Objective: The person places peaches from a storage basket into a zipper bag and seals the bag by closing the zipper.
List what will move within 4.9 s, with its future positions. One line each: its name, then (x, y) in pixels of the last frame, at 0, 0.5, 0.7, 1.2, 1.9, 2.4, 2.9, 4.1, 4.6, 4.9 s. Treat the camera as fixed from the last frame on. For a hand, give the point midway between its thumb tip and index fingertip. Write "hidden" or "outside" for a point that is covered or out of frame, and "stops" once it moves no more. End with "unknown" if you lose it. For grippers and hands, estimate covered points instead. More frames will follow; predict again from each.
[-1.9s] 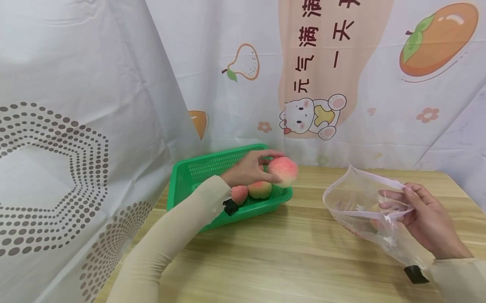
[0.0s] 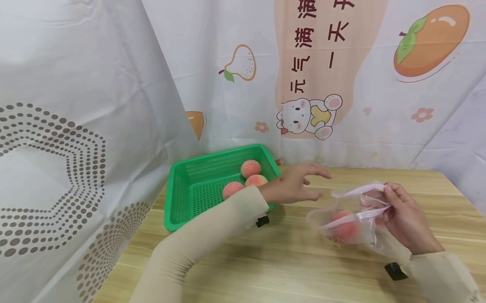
left hand: (327, 188) (280, 170) (272, 169) (252, 169) (239, 180) (234, 186) (235, 188) (233, 191) (231, 188) (230, 186)
right hand: (390, 192) (403, 188) stops

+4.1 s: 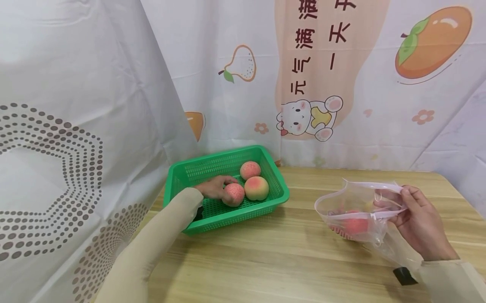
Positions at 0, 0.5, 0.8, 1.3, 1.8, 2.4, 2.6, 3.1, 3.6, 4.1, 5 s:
mottled pink peach: (233, 194) (230, 191) (229, 189) (229, 187) (232, 186) (232, 180) (232, 180) (233, 179) (236, 179) (237, 176) (247, 178)
left hand: (232, 193) (230, 190) (229, 187) (230, 186) (232, 184) (233, 179) (233, 179) (234, 178) (237, 178) (238, 175) (249, 178)

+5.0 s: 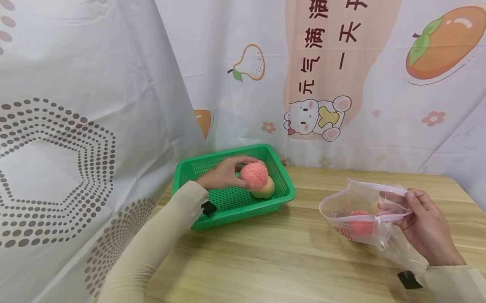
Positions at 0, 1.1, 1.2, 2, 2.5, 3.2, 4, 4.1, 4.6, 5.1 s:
mottled pink peach: (254, 176) (273, 181) (275, 181) (282, 184) (289, 186) (293, 189) (301, 192) (302, 192) (307, 194) (311, 196)
left hand: (256, 176) (276, 180) (276, 181) (286, 184) (292, 185) (296, 188) (304, 191) (305, 192) (310, 194) (314, 196)

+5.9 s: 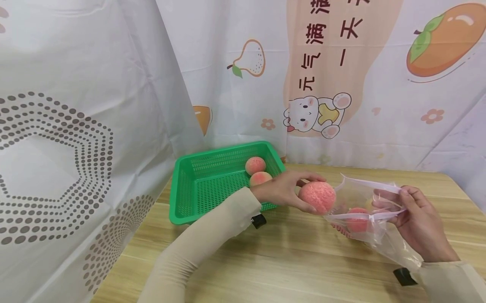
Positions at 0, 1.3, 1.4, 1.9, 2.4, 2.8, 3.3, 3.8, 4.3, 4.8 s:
mottled pink peach: (317, 198) (329, 198) (330, 198) (338, 206) (343, 217) stops
left hand: (321, 198) (333, 198) (333, 199) (337, 199) (322, 192) (312, 191) (308, 192) (310, 203) (313, 211) (316, 215)

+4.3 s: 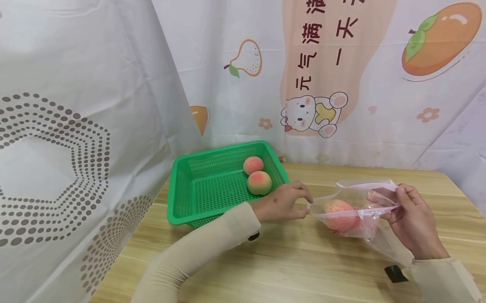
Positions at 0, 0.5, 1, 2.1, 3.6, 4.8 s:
clear zipper bag with pink trim: (359, 214) (360, 214) (360, 214) (372, 204) (369, 200) (365, 208)
pink and pale yellow peach: hidden hidden hidden (371, 206) (358, 201) (356, 200)
mottled pink peach: (340, 215) (340, 215) (340, 215) (347, 205) (342, 209) (344, 214)
left hand: (311, 210) (314, 214) (315, 213) (335, 185) (330, 175) (293, 167)
right hand: (401, 192) (401, 194) (401, 193) (427, 187) (431, 177) (422, 175)

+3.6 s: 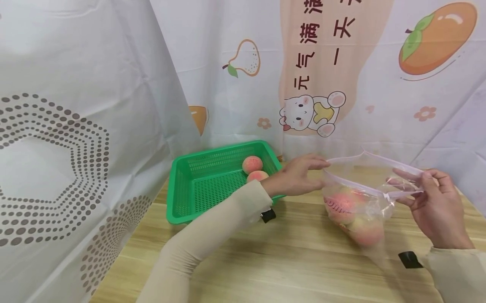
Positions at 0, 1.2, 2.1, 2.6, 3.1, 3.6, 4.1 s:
clear zipper bag with pink trim: (367, 199) (363, 206) stops
left hand: (328, 174) (292, 166) (269, 164) (265, 164) (262, 164) (259, 164) (258, 167)
right hand: (427, 175) (418, 173) (410, 175) stops

